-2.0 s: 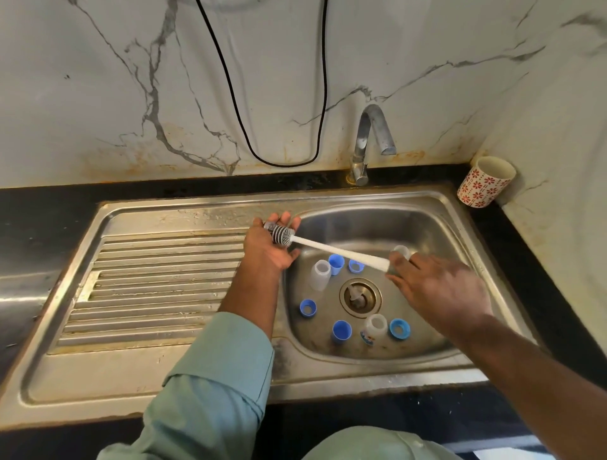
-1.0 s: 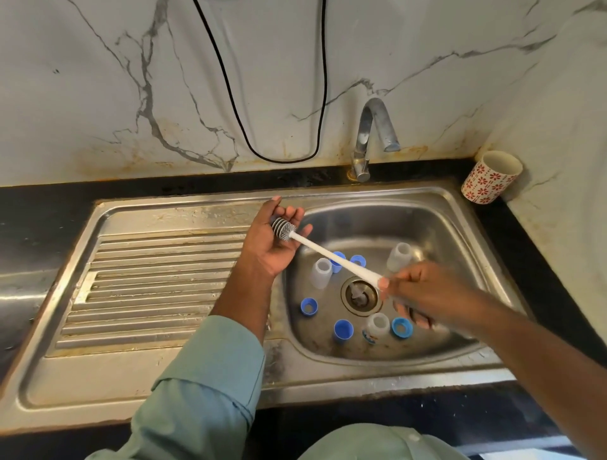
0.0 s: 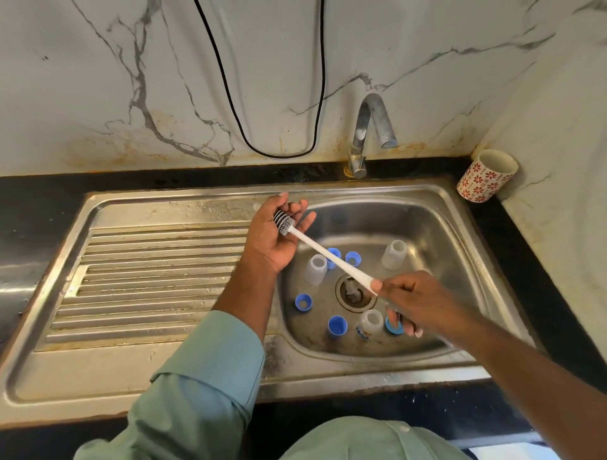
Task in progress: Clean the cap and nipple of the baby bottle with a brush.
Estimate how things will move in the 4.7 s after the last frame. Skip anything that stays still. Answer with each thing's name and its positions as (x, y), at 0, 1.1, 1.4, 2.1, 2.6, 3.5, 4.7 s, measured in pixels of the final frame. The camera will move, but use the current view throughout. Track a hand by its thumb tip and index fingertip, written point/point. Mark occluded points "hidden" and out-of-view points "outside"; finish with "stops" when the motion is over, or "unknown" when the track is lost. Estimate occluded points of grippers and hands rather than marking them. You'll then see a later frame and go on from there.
white and grey bottle brush: (363, 279) (383, 256) (373, 271) (379, 274) (378, 274) (347, 290) (314, 259)
clear silicone bottle nipple: (275, 215) (272, 223) (276, 226) (279, 232) (285, 227) (258, 213) (264, 214)
left hand: (290, 196)/(289, 206) (257, 207)/(284, 207) (283, 199)/(281, 212) (274, 211)/(291, 224) (281, 212)/(299, 212) (252, 204)/(264, 193) (260, 202)/(272, 198)
right hand: (370, 282)/(372, 298) (392, 267)/(407, 262) (380, 283)/(391, 290) (387, 282)/(388, 270) (391, 292)/(384, 259) (362, 307)/(337, 273) (330, 280)/(314, 247)

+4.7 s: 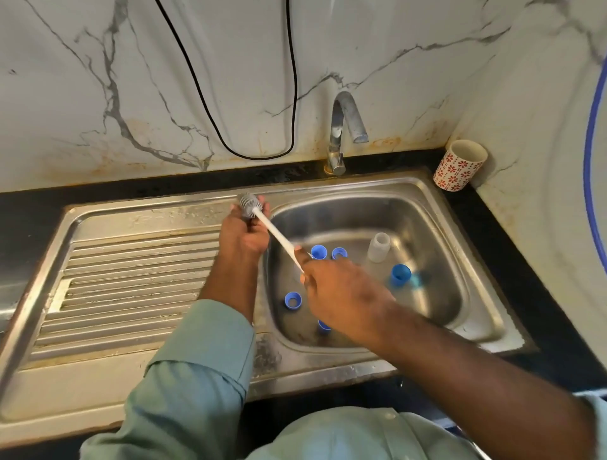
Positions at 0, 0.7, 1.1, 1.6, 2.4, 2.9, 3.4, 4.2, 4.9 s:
white and grey bottle brush: (293, 253) (290, 246) (298, 247) (318, 256) (318, 250) (328, 255) (355, 242) (357, 248) (338, 270)
clear silicone bottle nipple: (246, 214) (244, 209) (262, 218) (261, 220) (268, 217) (265, 215) (304, 209) (294, 212) (267, 220)
left hand: (240, 203)/(252, 198) (246, 203)/(254, 197) (260, 210)/(269, 204) (260, 210)/(270, 203) (268, 210)/(274, 206) (271, 209)/(271, 204) (307, 207)/(311, 201) (293, 208)/(302, 205) (269, 214)/(269, 208)
right hand: (309, 273)/(293, 242) (322, 278)/(293, 238) (328, 282)/(300, 237) (337, 275)/(316, 244) (332, 268)/(316, 247) (340, 268)/(323, 252) (367, 264)/(348, 237) (371, 266)/(350, 242) (352, 289)/(331, 263)

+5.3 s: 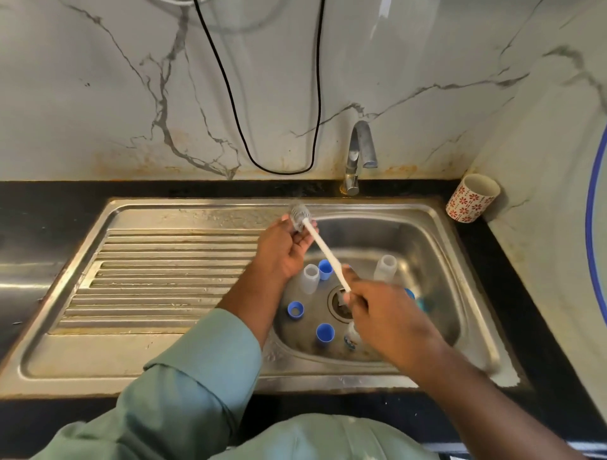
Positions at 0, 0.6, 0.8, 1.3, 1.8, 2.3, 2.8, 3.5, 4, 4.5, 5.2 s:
white and grey bottle brush: (340, 271) (355, 288) (347, 272) (343, 272) (352, 265) (345, 269) (334, 262) (342, 267) (340, 259) (340, 260) (336, 256)
clear silicone bottle nipple: (296, 223) (292, 231) (300, 227) (292, 219) (288, 215) (292, 215) (293, 214) (286, 212) (288, 205) (291, 214) (294, 200)
left hand: (293, 221)/(295, 216) (293, 226)/(296, 225) (299, 222)/(299, 220) (289, 211)/(288, 209) (291, 210)/(296, 210) (295, 212)/(297, 212) (289, 210)/(295, 216) (282, 215)/(293, 217) (279, 201)/(288, 212) (288, 211)/(289, 213) (292, 203)/(294, 206)
right hand: (350, 289)/(333, 272) (369, 303)/(353, 297) (354, 287)/(337, 277) (348, 283)/(338, 296) (356, 280)/(349, 283) (352, 282)/(336, 269) (341, 276)/(327, 260) (349, 282)/(342, 289) (346, 269)/(331, 261) (348, 274)/(331, 269) (343, 273)/(332, 249)

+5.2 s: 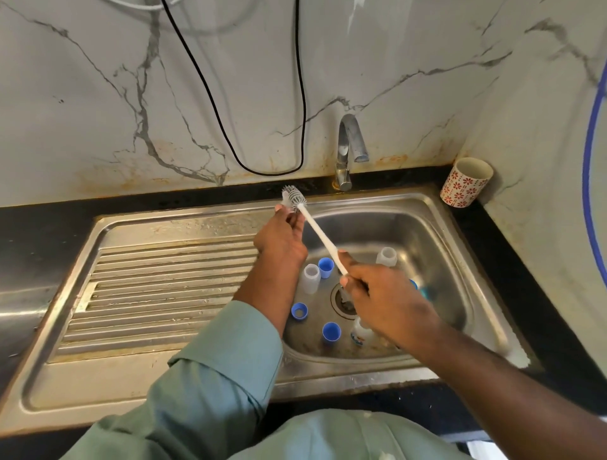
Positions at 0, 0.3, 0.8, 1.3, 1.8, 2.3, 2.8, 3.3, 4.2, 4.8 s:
white and grey bottle brush: (336, 256) (329, 262) (341, 260) (390, 279) (426, 286) (416, 295) (464, 276) (466, 285) (435, 281) (440, 291)
clear silicone bottle nipple: (287, 202) (282, 207) (303, 222) (313, 233) (333, 241) (315, 241) hidden hidden hidden (351, 300)
clear silicone bottle nipple: (346, 297) (346, 297) (346, 297) (346, 297) (346, 297) (346, 297) (346, 297) (346, 297) (335, 280) (323, 264)
left hand: (286, 205)/(288, 208) (280, 217)/(287, 215) (303, 217)/(299, 221) (313, 231)/(306, 233) (328, 243)/(327, 243) (308, 242)/(309, 238) (364, 257)/(354, 261) (408, 309)/(415, 311) (349, 290)/(343, 288) (325, 268)/(323, 259)
right hand: (345, 273)/(331, 249) (341, 279)/(324, 261) (350, 274)/(333, 279) (397, 293)/(383, 281) (436, 288)/(421, 269) (423, 296)/(409, 280) (472, 285)/(460, 262) (473, 296)/(465, 270) (442, 290)/(431, 268) (458, 306)/(440, 283)

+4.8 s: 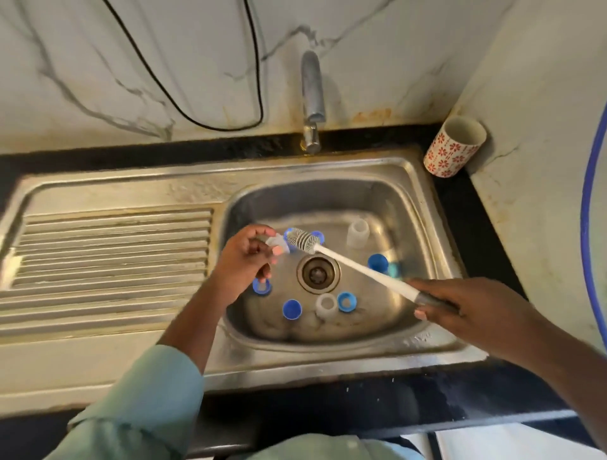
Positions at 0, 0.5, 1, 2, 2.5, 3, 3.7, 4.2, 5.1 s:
white and grey bottle brush: (398, 286) (357, 262) (317, 261) (312, 275) (324, 263) (316, 259) (340, 284) (355, 261) (279, 263)
clear silicone bottle nipple: (277, 244) (232, 232) (230, 223) (235, 216) (232, 213) (239, 211) (249, 208) (214, 211) (224, 198)
left hand: (278, 249)/(275, 239) (223, 211)/(235, 217) (232, 207)/(216, 202) (233, 197)/(243, 194) (230, 199)/(239, 193) (235, 191)/(242, 192) (256, 183)/(274, 187) (210, 201)/(229, 196) (225, 185)/(232, 181)
right hand: (415, 307)/(399, 277) (418, 308)/(375, 261) (367, 285)/(327, 245) (321, 279)/(312, 286) (343, 284)/(331, 254) (336, 285)/(320, 249) (354, 296)/(342, 274) (372, 301)/(361, 265) (291, 275)/(285, 282)

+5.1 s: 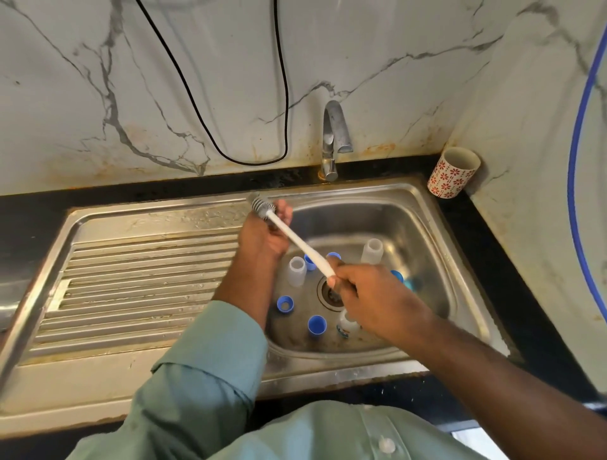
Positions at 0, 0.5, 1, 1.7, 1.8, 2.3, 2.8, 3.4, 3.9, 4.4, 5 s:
white and grey bottle brush: (323, 266) (314, 246) (320, 251) (329, 250) (341, 270) (331, 277) (333, 278) (339, 269) (347, 282) (358, 283) (357, 265)
clear silicone bottle nipple: (265, 217) (283, 216) (270, 206) (287, 216) (269, 213) (258, 209) (255, 206) (270, 204) (258, 210) (270, 208) (269, 202)
left hand: (265, 206)/(273, 202) (282, 209)/(293, 206) (272, 204)/(277, 198) (288, 211)/(299, 207) (274, 207)/(284, 203) (261, 206)/(267, 197) (258, 196)/(270, 191) (268, 199)/(269, 193) (270, 210)/(268, 207) (262, 198)/(276, 206) (267, 199)/(279, 201)
right hand: (335, 274)/(328, 283) (321, 255)/(316, 270) (327, 259)/(319, 271) (340, 259)/(337, 274) (347, 280)/(340, 287) (340, 286)/(328, 266) (339, 286)/(333, 296) (350, 282)/(343, 291) (355, 292)/(344, 288) (364, 290)/(350, 294) (362, 276)/(350, 289)

